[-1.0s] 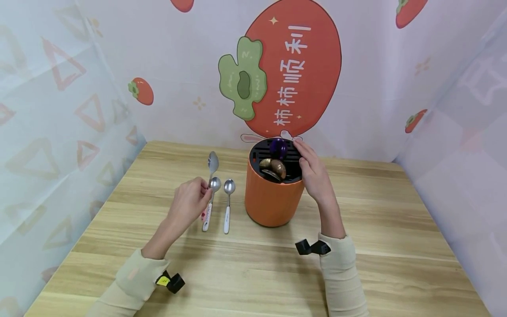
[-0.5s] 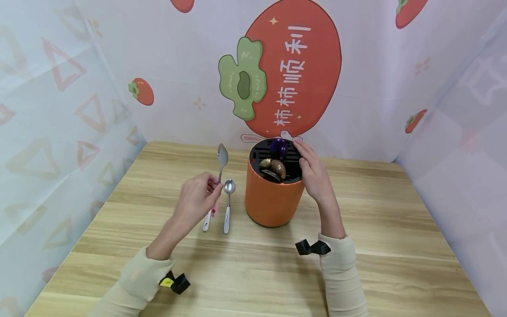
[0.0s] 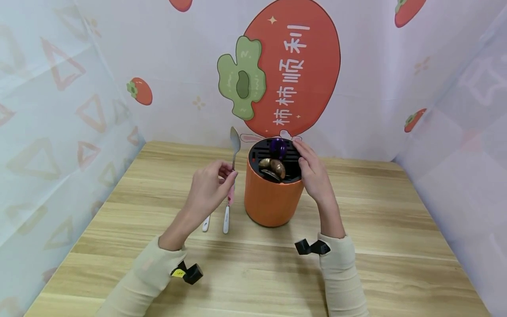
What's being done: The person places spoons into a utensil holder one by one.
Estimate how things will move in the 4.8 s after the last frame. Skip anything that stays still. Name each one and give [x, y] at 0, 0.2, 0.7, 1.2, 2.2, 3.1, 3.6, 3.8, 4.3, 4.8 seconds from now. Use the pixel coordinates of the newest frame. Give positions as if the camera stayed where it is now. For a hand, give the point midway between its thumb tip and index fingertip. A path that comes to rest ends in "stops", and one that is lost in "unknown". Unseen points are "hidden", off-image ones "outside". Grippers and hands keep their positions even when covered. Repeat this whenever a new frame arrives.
metal spoon with pink handle: [234, 166] [237, 159] [242, 143] [246, 126] [256, 149] [283, 160] stops
metal spoon with white patterned handle: [207, 220] [207, 220] [207, 220] [207, 220] [207, 220] [207, 220] [207, 220] [207, 220] [207, 220] [213, 204]
left hand: [231, 173] [235, 168] [240, 151] [246, 134] [256, 154] [236, 161] [219, 174] [215, 181] [209, 197] [207, 208]

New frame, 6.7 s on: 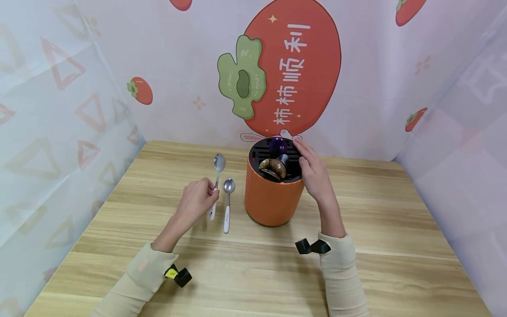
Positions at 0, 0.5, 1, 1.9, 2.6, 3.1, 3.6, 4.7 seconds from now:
metal spoon with white patterned handle: [215, 187] [222, 180] [230, 169] [246, 136] [260, 131] [267, 148] [273, 158] hidden
left hand: [212, 192] [218, 186] [225, 179] [243, 146] [258, 143] [261, 157] [257, 158] [230, 179]

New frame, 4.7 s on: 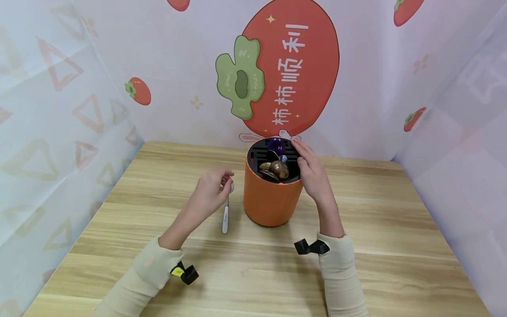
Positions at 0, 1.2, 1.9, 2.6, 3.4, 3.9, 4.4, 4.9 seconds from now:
metal spoon with white handle: [227, 206] [227, 206] [228, 204] [228, 188] [238, 166] [245, 147] [252, 130] hidden
left hand: [228, 180] [223, 215] [223, 214] [223, 200] [234, 180] [241, 163] [250, 147] unknown

